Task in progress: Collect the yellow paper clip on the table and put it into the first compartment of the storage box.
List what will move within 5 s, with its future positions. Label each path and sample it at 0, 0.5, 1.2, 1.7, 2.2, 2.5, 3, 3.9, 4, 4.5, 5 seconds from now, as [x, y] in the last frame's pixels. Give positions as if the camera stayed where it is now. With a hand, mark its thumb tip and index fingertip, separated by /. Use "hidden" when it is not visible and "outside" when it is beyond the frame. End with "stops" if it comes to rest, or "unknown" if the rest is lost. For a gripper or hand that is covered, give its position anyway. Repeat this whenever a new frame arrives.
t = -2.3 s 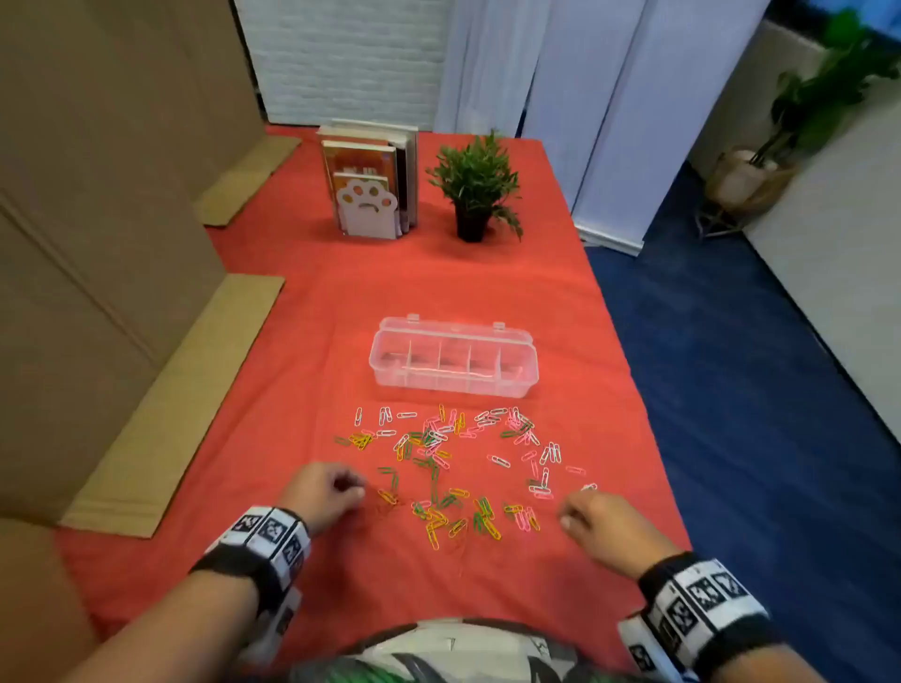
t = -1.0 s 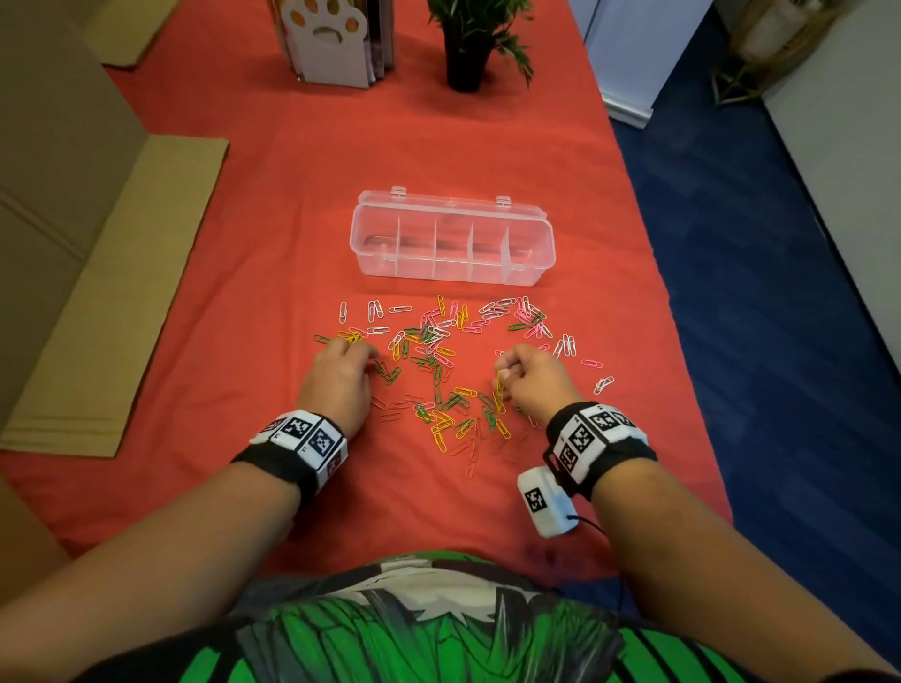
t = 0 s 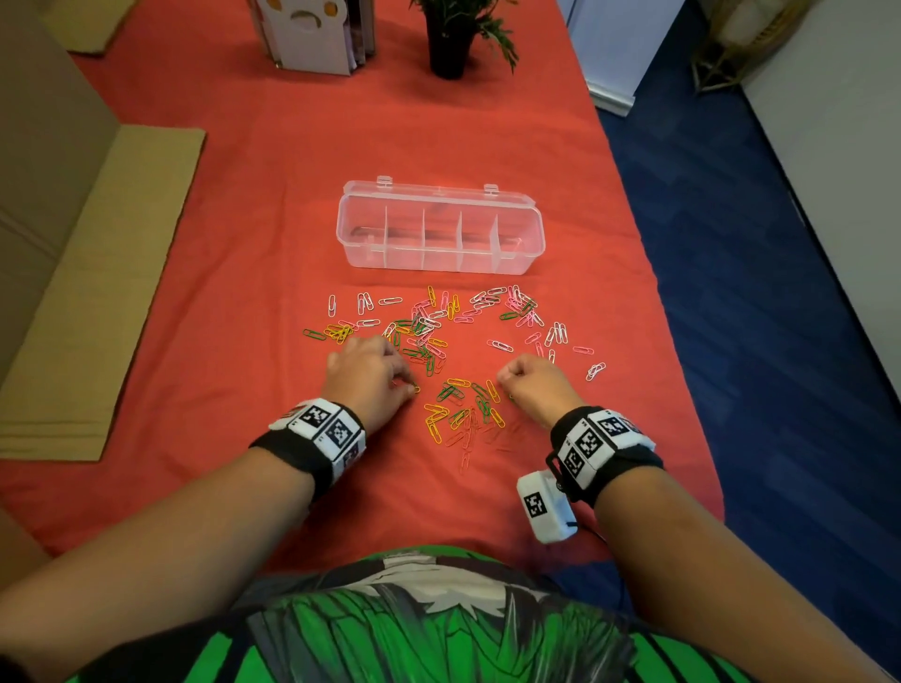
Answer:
bunch of yellow paper clips: hidden hidden hidden hidden hidden hidden [370, 353] [360, 341] [359, 340] [354, 333] [362, 318]
left hand: [413, 386]/[413, 376] [404, 377]/[396, 378] [443, 392]/[439, 398] [437, 397]/[428, 407] [436, 391]/[428, 399] [438, 401]/[428, 395] [368, 331]/[383, 339] [371, 339]/[372, 344] [373, 338]/[374, 342] [351, 327]/[366, 320] [423, 276]/[424, 282]
right hand: [505, 373]/[500, 381] [495, 391]/[485, 387] [499, 415]/[503, 408] [495, 374]/[477, 371] [468, 384]/[462, 376] [465, 376]/[457, 362] [462, 380]/[449, 360] [460, 302]/[470, 297] [458, 304]/[462, 286] [469, 303]/[455, 292] [459, 300]/[452, 303]

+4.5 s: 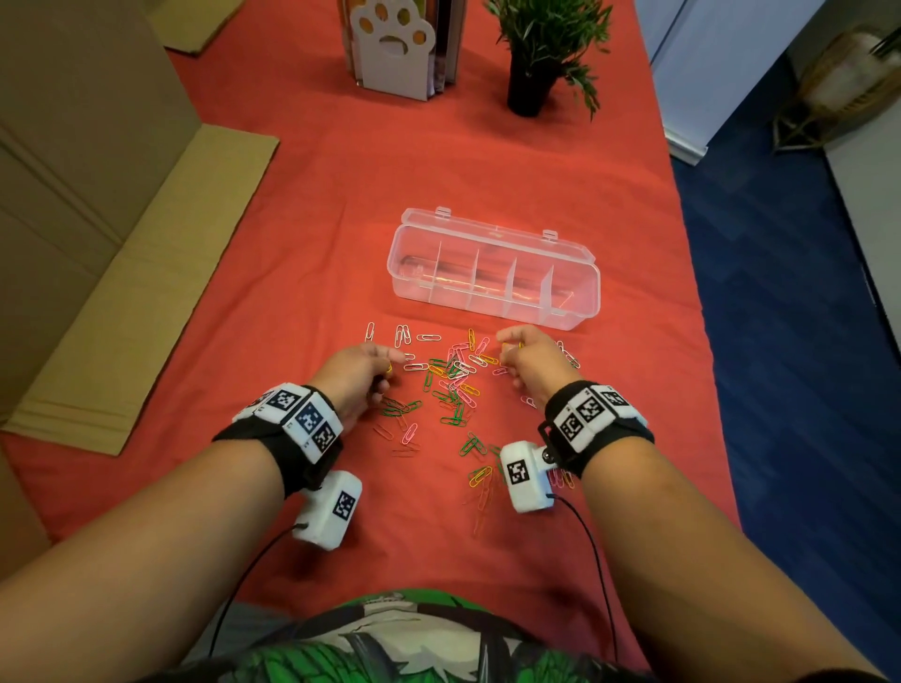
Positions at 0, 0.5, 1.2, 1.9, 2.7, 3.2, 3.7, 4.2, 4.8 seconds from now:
bunch of yellow paper clips: [387, 370] [398, 357] [413, 337] [406, 363] [398, 394] hidden hidden hidden [436, 413]
bunch of yellow paper clips: hidden hidden [527, 362] hidden hidden hidden [556, 428] [567, 429] [580, 430]
left hand: [385, 363]/[402, 359] [467, 323]/[467, 328] [425, 326]/[425, 332] [440, 370]/[446, 358] [423, 364]/[432, 376] [479, 479]/[473, 463] [474, 472]/[479, 457] [456, 427]/[444, 442] [455, 372]/[464, 393]
right hand: [509, 356]/[497, 343] [499, 351]/[491, 353] [506, 367]/[500, 357] [508, 387]/[499, 375] [481, 390]/[476, 378] [522, 408]/[520, 398] [547, 410]/[539, 403] [552, 454]/[548, 442] [570, 402]/[565, 404]

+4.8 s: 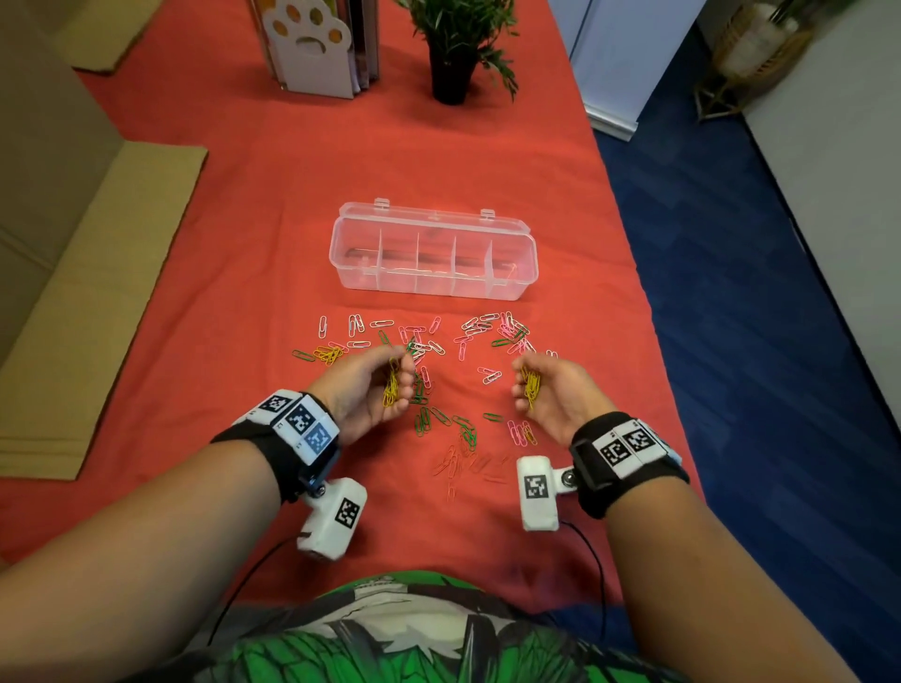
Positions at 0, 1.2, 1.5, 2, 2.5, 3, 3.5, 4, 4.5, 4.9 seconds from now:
bunch of yellow paper clips: [391, 387] hidden hidden hidden hidden [346, 343] [381, 313] [347, 241] [360, 262] [360, 262]
bunch of yellow paper clips: [531, 386] hidden hidden hidden [457, 338] [456, 330] [465, 318] [453, 312] [376, 234] [357, 257]
left hand: [405, 348]/[415, 364] [321, 363]/[321, 365] [301, 368]/[305, 371] [333, 382]/[327, 382] [342, 368]/[340, 374] [356, 308]/[353, 311] [381, 311]/[404, 287] [337, 185]/[363, 203] [294, 281]/[301, 270] [325, 354]/[328, 335]
right hand: [519, 362]/[514, 364] [480, 390]/[485, 399] [488, 365]/[483, 373] [454, 358]/[451, 369] [442, 350]/[429, 329] [458, 349]/[440, 317] [471, 299]/[445, 294] [454, 305]/[440, 289] [378, 247]/[359, 224] [398, 305]/[382, 312]

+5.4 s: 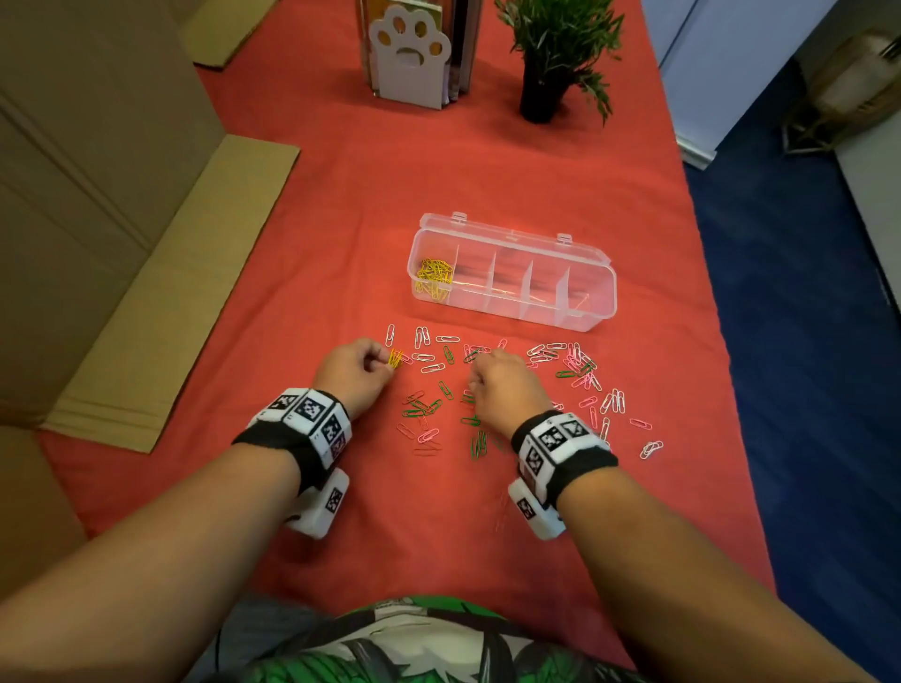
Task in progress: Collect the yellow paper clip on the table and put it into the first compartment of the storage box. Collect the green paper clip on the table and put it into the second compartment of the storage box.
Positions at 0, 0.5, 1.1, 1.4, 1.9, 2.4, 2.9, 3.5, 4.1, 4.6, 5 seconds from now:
small bunch of yellow paper clips: [394, 359] [361, 354] [393, 320] [408, 303] [437, 267] hidden hidden hidden hidden hidden hidden
yellow paper clip: hidden [391, 367] [458, 336] [493, 320] [480, 253] hidden hidden hidden hidden hidden hidden
left hand: [386, 368]/[391, 365] [354, 336]/[369, 330] [336, 365]/[341, 342] [418, 280]/[427, 282] [394, 282]/[403, 261] [411, 402]/[418, 393] [414, 404]/[418, 399] [410, 395]/[425, 378] [437, 408]/[430, 403] [440, 389]/[446, 385] [466, 412]/[475, 422]
right hand: [479, 383]/[472, 384] [445, 357]/[432, 360] [414, 361]/[404, 355] [497, 335]/[476, 321] [487, 269]/[467, 259] [491, 312]/[467, 310] [481, 426]/[480, 414] [459, 421]/[476, 405] [524, 411]/[531, 396] [493, 435]/[500, 418] [525, 424]/[516, 409]

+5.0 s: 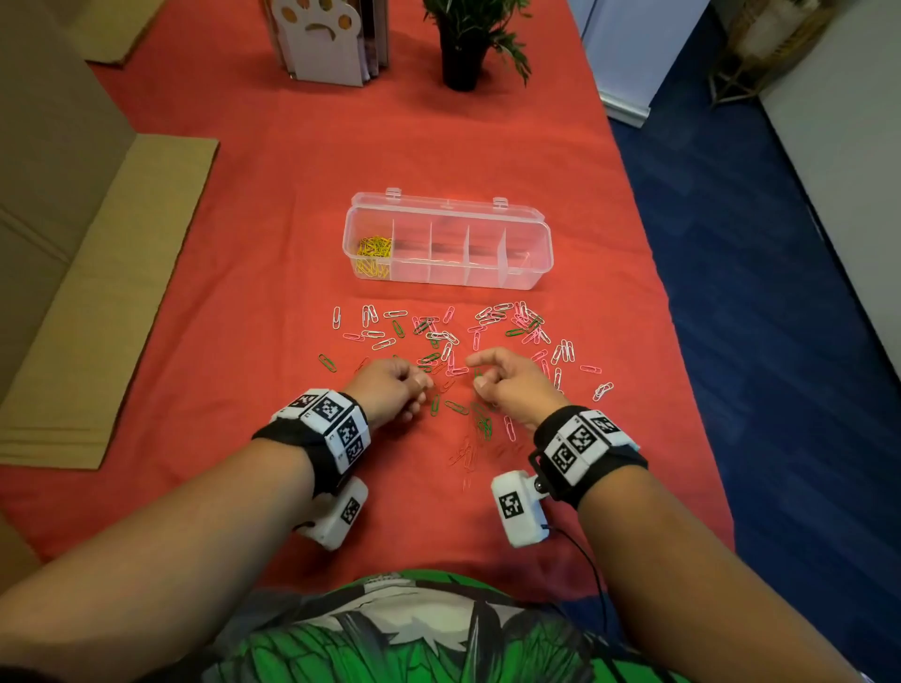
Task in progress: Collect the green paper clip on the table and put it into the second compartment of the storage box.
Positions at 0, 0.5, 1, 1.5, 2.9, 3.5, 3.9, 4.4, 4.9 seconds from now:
bunch of green paper clips: hidden hidden hidden hidden [391, 366] hidden hidden hidden [311, 366]
bunch of green paper clips: hidden hidden hidden hidden [506, 374] [482, 362] [467, 355] [449, 346] hidden
left hand: [419, 380]/[428, 387] [431, 400]/[434, 400] [436, 376]/[447, 377] [450, 394]/[443, 403] [397, 347]/[397, 346] [320, 345]/[310, 361] [329, 344]/[319, 358] [318, 365]/[318, 363] [310, 335]/[318, 343]
right hand: [478, 383]/[467, 369] [496, 391]/[482, 392] [486, 400]/[492, 396] [498, 383]/[501, 385] [502, 353]/[485, 352] [434, 340]/[437, 332] [433, 330]/[431, 333] [432, 325]/[427, 329] [403, 333]/[398, 314]

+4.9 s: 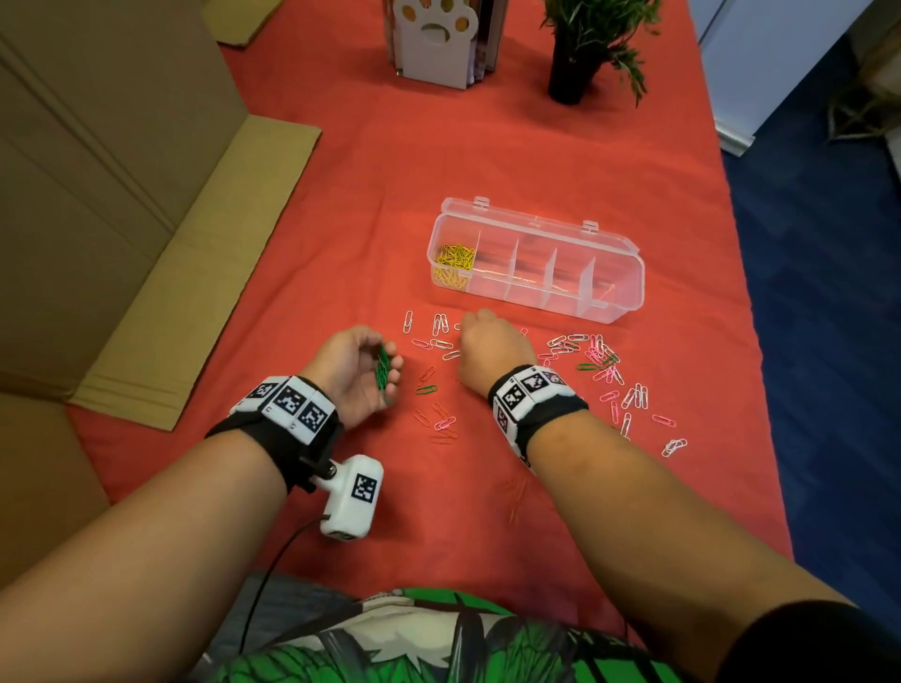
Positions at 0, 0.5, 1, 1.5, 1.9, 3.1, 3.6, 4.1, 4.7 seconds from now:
bunch of green paper clips: [381, 370] [399, 369] [417, 367] hidden hidden hidden [508, 263] stops
bunch of green paper clips: hidden hidden hidden hidden [548, 408] [558, 387] [570, 357] [567, 349] [541, 357]
left hand: [385, 339]/[392, 349] [434, 390]/[431, 388] [421, 336]/[427, 347] [467, 372]/[476, 360] [449, 384]/[450, 388] [465, 382]/[454, 386] [507, 243]/[526, 244] [503, 223]/[510, 220] [536, 357]/[532, 348]
right hand: [473, 350]/[470, 330] [514, 352]/[511, 342] [504, 344]/[499, 344] [508, 334]/[510, 336] [518, 395]/[520, 376] [559, 362]/[541, 357] [584, 328]/[552, 327] [585, 322]/[547, 321] [547, 340]/[525, 322]

